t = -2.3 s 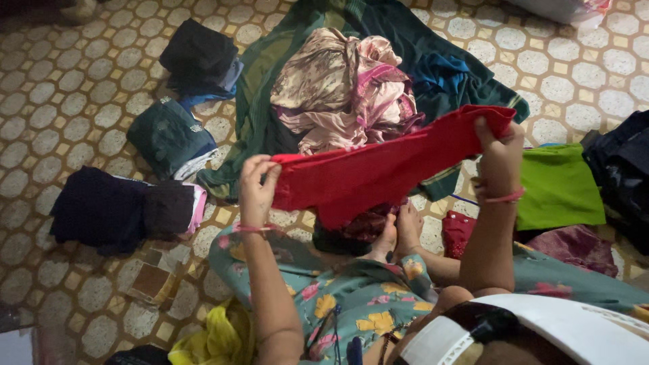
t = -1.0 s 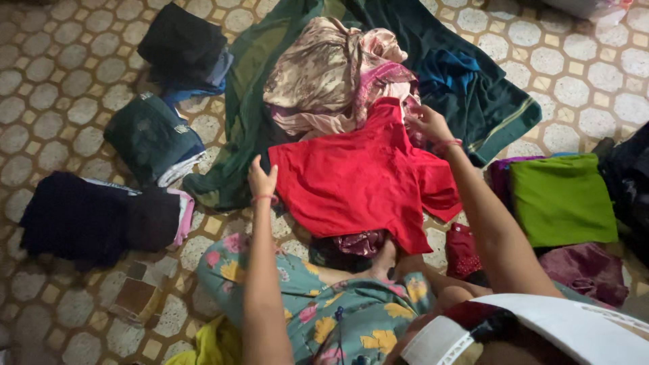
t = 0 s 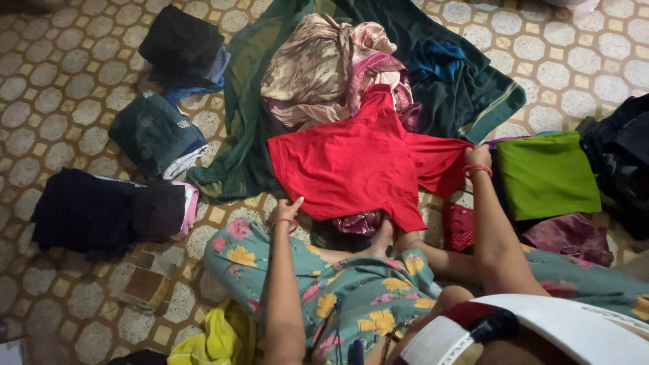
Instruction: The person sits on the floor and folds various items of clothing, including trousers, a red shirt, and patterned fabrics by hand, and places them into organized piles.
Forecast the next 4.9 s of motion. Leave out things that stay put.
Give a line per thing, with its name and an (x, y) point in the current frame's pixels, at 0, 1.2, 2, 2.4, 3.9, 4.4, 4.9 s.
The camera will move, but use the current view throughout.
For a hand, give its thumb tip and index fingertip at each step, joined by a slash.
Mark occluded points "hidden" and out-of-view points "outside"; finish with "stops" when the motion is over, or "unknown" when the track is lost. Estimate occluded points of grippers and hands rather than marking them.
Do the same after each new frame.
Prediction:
red printed T-shirt: (357, 170) (351, 168) (352, 164) (351, 155) (346, 157) (353, 155) (349, 167)
left hand: (304, 196)/(293, 203) (304, 197)/(302, 195) (300, 212)/(298, 198) (291, 185)/(282, 185) (278, 163)/(275, 160) (292, 143)/(291, 138) (287, 169)/(289, 169)
right hand: (464, 143)/(474, 145) (415, 209)/(422, 211) (410, 205)/(414, 208) (415, 156)/(411, 163) (404, 123)/(413, 109) (392, 97)/(391, 94) (404, 160)/(403, 157)

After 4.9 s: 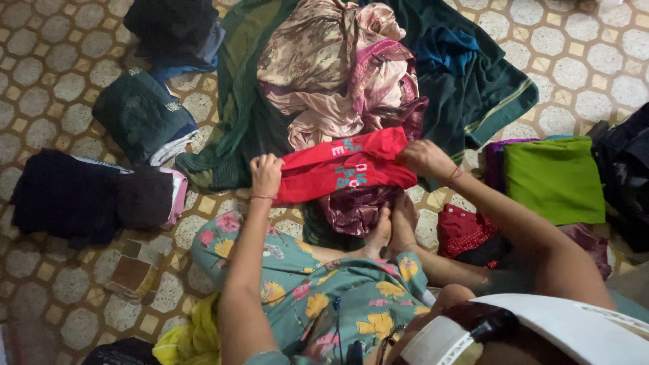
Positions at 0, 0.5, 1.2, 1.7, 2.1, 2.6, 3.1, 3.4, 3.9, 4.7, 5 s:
red printed T-shirt: (345, 166) (345, 168) (349, 187) (361, 179) (360, 175) (356, 172) (360, 172) (375, 169) (372, 165) (378, 157) (397, 142)
left hand: (281, 166)/(282, 165) (276, 170)/(272, 169) (288, 171)/(288, 173) (315, 182)/(313, 184) (321, 180)/(316, 179) (322, 176)/(313, 172) (333, 145)/(320, 143) (369, 141)/(366, 138) (341, 160)/(333, 166) (366, 140)/(363, 132) (428, 172)/(423, 157)
right hand: (402, 163)/(401, 159) (399, 143)/(407, 136) (376, 160)/(382, 148) (303, 237)/(298, 231) (299, 241)/(310, 239) (278, 285)/(281, 274) (372, 150)/(359, 153) (397, 144)/(382, 151) (396, 151)/(397, 148) (413, 132)/(401, 129) (423, 134)/(395, 131)

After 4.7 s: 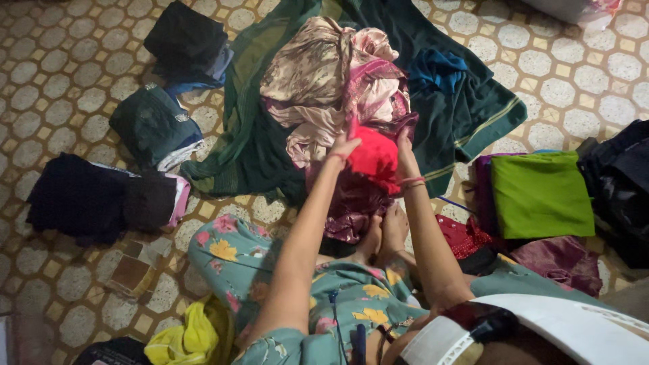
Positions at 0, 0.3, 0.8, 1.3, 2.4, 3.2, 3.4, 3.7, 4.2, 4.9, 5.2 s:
red printed T-shirt: (373, 156) (390, 139) (373, 149) (344, 167) (277, 83) (199, 27) (201, 30) (195, 27) stops
cream and maroon floral satin fabric: (335, 97) (335, 97) (335, 97) (335, 97) (335, 97) (335, 97) (335, 97) (335, 97) (335, 97) (335, 97) (353, 113)
left hand: (363, 140)/(361, 134) (417, 167)/(413, 153) (327, 173)/(327, 168) (314, 163)/(328, 152) (207, 129)/(220, 123) (212, 132)/(226, 128) (212, 132)/(226, 127) (216, 135)/(229, 130) (227, 139)/(235, 136) (281, 158)/(275, 151) (341, 153)/(326, 130)
right hand: (406, 133)/(396, 132) (415, 135)/(390, 132) (391, 143)/(368, 142) (369, 143)/(344, 145) (281, 68)/(277, 74) (197, 0)/(207, 4) (201, 14)/(211, 3) (203, 42)/(202, 24) (278, 193)/(274, 179) (377, 160)/(390, 141) (380, 169)/(391, 160)

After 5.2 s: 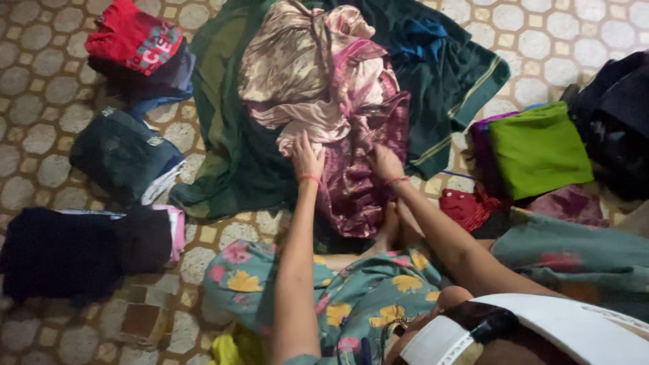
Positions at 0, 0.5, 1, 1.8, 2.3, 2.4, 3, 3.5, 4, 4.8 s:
cream and maroon floral satin fabric: (327, 105) (326, 118) (321, 144) (318, 157) (324, 162) (321, 160) (329, 157) (326, 166) (319, 222) (322, 220)
left hand: (324, 149)/(305, 130) (308, 136)/(308, 127) (300, 193)/(299, 185) (300, 187)/(298, 174) (326, 203)/(319, 198) (302, 178)/(292, 180) (314, 151)/(305, 157) (307, 161)/(287, 171) (314, 191)/(296, 152) (337, 197)/(317, 184)
right hand: (365, 156)/(374, 146) (345, 176)/(339, 172) (343, 137)/(363, 101) (336, 183)/(324, 151) (353, 165)/(342, 150) (352, 163)/(345, 151) (356, 155)/(350, 143) (343, 170)/(338, 162) (345, 239)/(343, 236) (354, 141)/(361, 127)

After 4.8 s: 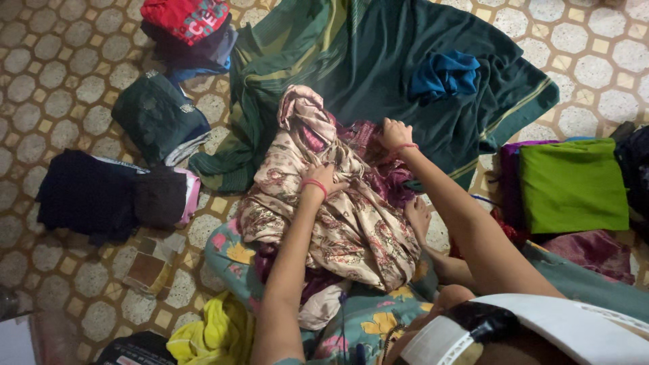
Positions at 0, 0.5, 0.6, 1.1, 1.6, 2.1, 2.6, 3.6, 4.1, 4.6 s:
cream and maroon floral satin fabric: (330, 208) (331, 201) (330, 198) (332, 200) (329, 199) (330, 196) (331, 200) (325, 225) (305, 95) (370, 26)
small teal-blue garment: (444, 76) (444, 76) (444, 76) (444, 76) (444, 71) (441, 72) (500, 137) (457, 233) stops
left hand: (347, 186)/(330, 171) (353, 187)/(334, 172) (353, 186)/(334, 172) (354, 188)/(336, 172) (353, 191)/(334, 176) (357, 188)/(336, 171) (356, 185)/(337, 166) (319, 204)/(310, 189) (253, 9)/outside (349, 3)/outside
right hand: (375, 135)/(385, 122) (351, 125)/(352, 125) (357, 121)/(358, 121) (581, 85)/(582, 84) (426, 95)/(443, 58) (448, 70)/(454, 68) (519, 132)/(511, 130) (420, 151)/(402, 126) (407, 162)/(402, 140) (407, 166)/(406, 142)

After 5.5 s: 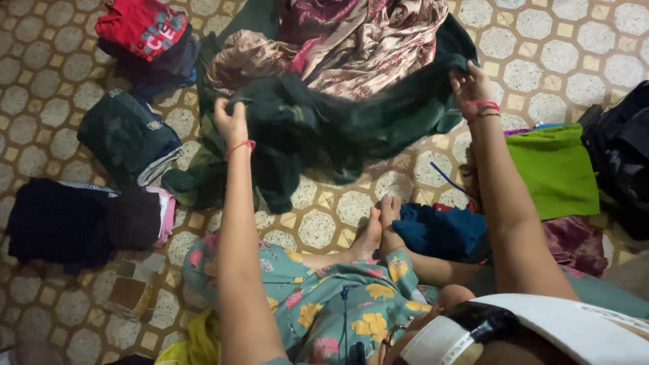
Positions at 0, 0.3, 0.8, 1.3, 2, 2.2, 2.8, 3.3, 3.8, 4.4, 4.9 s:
cream and maroon floral satin fabric: (340, 46) (340, 46) (340, 46) (332, 78) (430, 25) (471, 22) (477, 68) (464, 56) (503, 47) (506, 68) (506, 68)
dark green fabric with striped border: (330, 127) (322, 127) (302, 175) (291, 185) (286, 136) (285, 133) (286, 132) (269, 120) (281, 118) stops
small black cloth: hidden hidden hidden hidden hidden hidden (360, 173) (360, 173) (360, 173) (347, 168) (325, 251)
left hand: (242, 106)/(238, 105) (246, 134)/(241, 129) (346, 151)/(332, 126) (348, 191)/(331, 171) (336, 186)/(315, 168) (335, 186)/(313, 169) (329, 182)/(315, 172) (288, 167)/(273, 150) (288, 169)/(274, 152) (274, 154)/(268, 152) (356, 134)/(352, 129)
right hand: (466, 61)/(463, 60) (467, 81)/(469, 77) (348, 253)/(343, 245) (338, 143)/(322, 109) (510, 6)/outside (558, 36)/outside (390, 81)/(387, 57) (344, 84)/(336, 73) (454, 57)/(458, 53) (340, 163)/(339, 146) (332, 222)/(326, 216)

